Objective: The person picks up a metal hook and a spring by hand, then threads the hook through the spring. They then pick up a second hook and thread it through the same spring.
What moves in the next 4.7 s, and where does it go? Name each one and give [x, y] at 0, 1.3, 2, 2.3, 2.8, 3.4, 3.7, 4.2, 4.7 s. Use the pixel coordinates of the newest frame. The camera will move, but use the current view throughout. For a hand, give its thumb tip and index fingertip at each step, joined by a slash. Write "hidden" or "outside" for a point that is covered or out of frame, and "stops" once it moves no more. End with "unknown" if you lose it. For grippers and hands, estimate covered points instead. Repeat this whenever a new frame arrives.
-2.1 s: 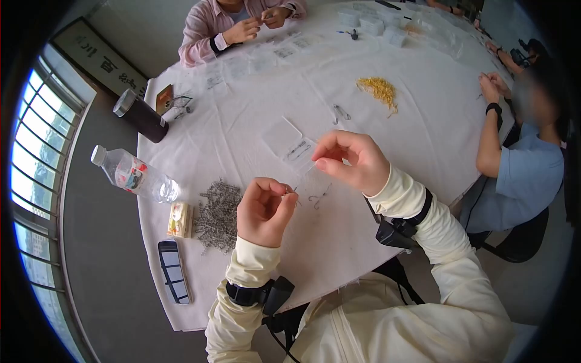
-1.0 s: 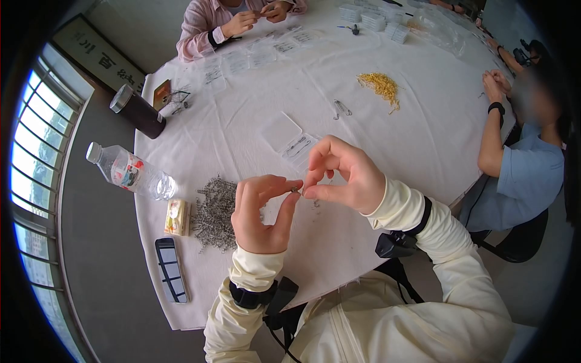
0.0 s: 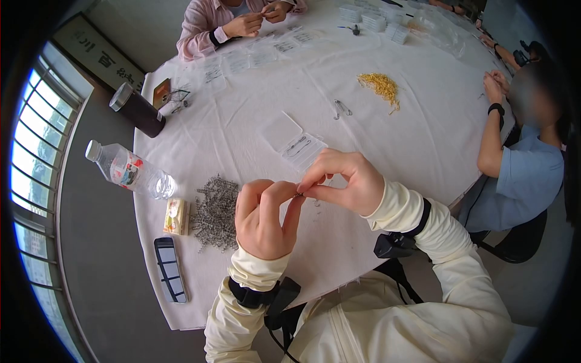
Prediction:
left hand: [295, 196]/[291, 186] [296, 198]/[295, 194] [298, 197]/[297, 193] [297, 197]/[297, 192] [292, 193]/[292, 191] [289, 193]/[289, 191] [284, 190]/[284, 191] [285, 190]/[285, 189] [293, 192]/[293, 190]

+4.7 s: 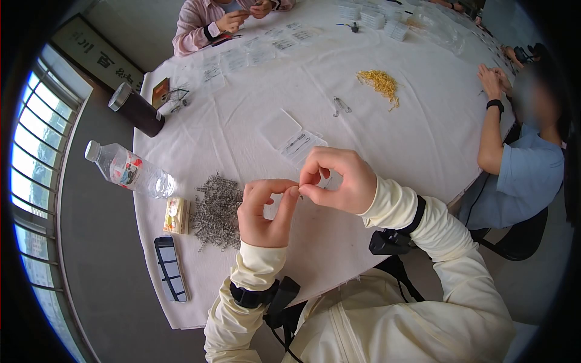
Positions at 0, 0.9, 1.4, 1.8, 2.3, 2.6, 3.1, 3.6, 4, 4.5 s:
small metal spring with swivel: [301, 197] [304, 195] [286, 202] [287, 201] [285, 201] [289, 203] [286, 204] [283, 204] [280, 205] [276, 203]
left hand: [292, 190]/[292, 188] [298, 194]/[296, 192] [277, 187]/[283, 182] [273, 184]/[281, 183] [271, 184]/[278, 180] [277, 187]/[284, 185] [290, 191]/[289, 191] [292, 194]/[286, 194] [294, 195]/[286, 195] [287, 194]/[283, 192]
right hand: [306, 190]/[309, 183] [314, 191]/[317, 185] [310, 197]/[304, 190] [297, 203]/[301, 189] [303, 195]/[305, 188] [305, 189]/[309, 182] [317, 190]/[318, 192] [312, 193]/[314, 191] [310, 195]/[313, 191] [307, 197]/[310, 191]

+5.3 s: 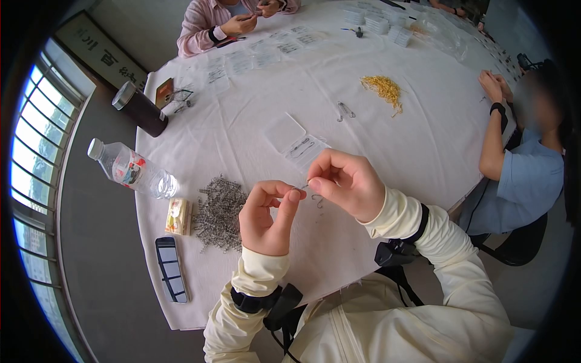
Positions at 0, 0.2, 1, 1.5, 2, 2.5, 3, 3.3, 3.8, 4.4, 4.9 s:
small metal spring with swivel: hidden hidden hidden hidden hidden [292, 206] [290, 208] [296, 192] [296, 191] [298, 197] hidden
metal fishing hook: [303, 187] [302, 191] [303, 189] [303, 192] [305, 190] [312, 197] [317, 195] [303, 193] [302, 192] [303, 197] [306, 191]
left hand: [294, 194]/[288, 192] [294, 193]/[294, 192] [297, 195]/[297, 194] [298, 197]/[292, 194] [302, 199]/[300, 194] [306, 204]/[306, 198] [308, 206]/[310, 203] [286, 192]/[289, 189] [284, 190]/[287, 187] [289, 192]/[290, 192] [297, 197]/[295, 194]
right hand: [311, 186]/[310, 183] [311, 184]/[310, 180] [313, 190]/[316, 184] [313, 191]/[316, 188] [315, 192]/[318, 187] [319, 203]/[325, 195] [318, 203]/[335, 182] [323, 173]/[317, 173] [309, 191]/[299, 190] [309, 197]/[308, 191] [315, 191]/[314, 189]

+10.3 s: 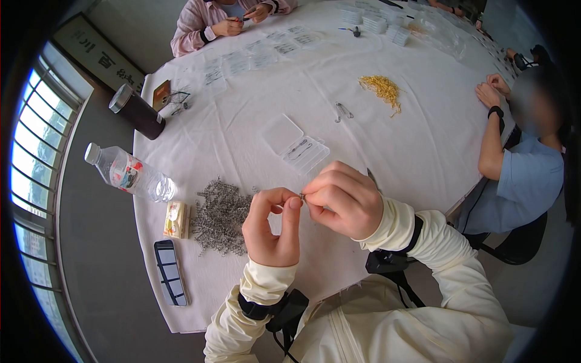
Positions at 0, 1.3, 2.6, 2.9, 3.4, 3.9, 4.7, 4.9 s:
right hand: [314, 196]/[321, 199] [317, 199]/[321, 197] [313, 204]/[313, 198] [313, 206]/[312, 200] [318, 208]/[318, 202] [319, 202]/[319, 198] [317, 197]/[320, 191] [316, 196]/[317, 193]

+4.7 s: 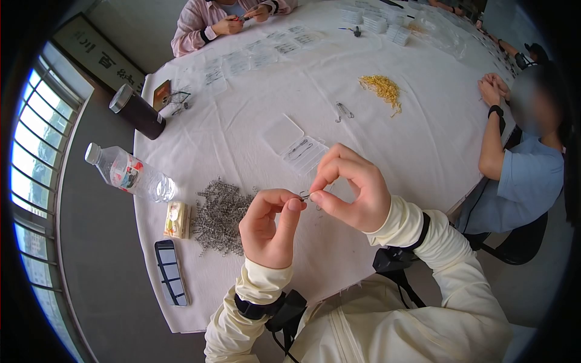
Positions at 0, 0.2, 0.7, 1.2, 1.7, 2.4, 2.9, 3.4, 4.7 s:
metal fishing hook: [305, 195] [305, 195] [304, 197] [304, 197] [304, 198] [307, 186] [308, 183] [302, 193] [300, 195]
left hand: [295, 202]/[294, 200] [295, 201]/[294, 200] [289, 201]/[293, 200] [287, 201]/[294, 203] [284, 201]/[293, 200] [288, 202]/[298, 196] [294, 206]/[302, 196] [301, 204]/[305, 198] [310, 211]/[302, 205]
right hand: [317, 196]/[320, 191] [317, 196]/[318, 193] [314, 196]/[309, 194] [313, 197]/[310, 196] [313, 196]/[307, 195] [316, 188]/[310, 187] [316, 184]/[310, 184] [312, 192]/[305, 192] [308, 195]/[302, 195]

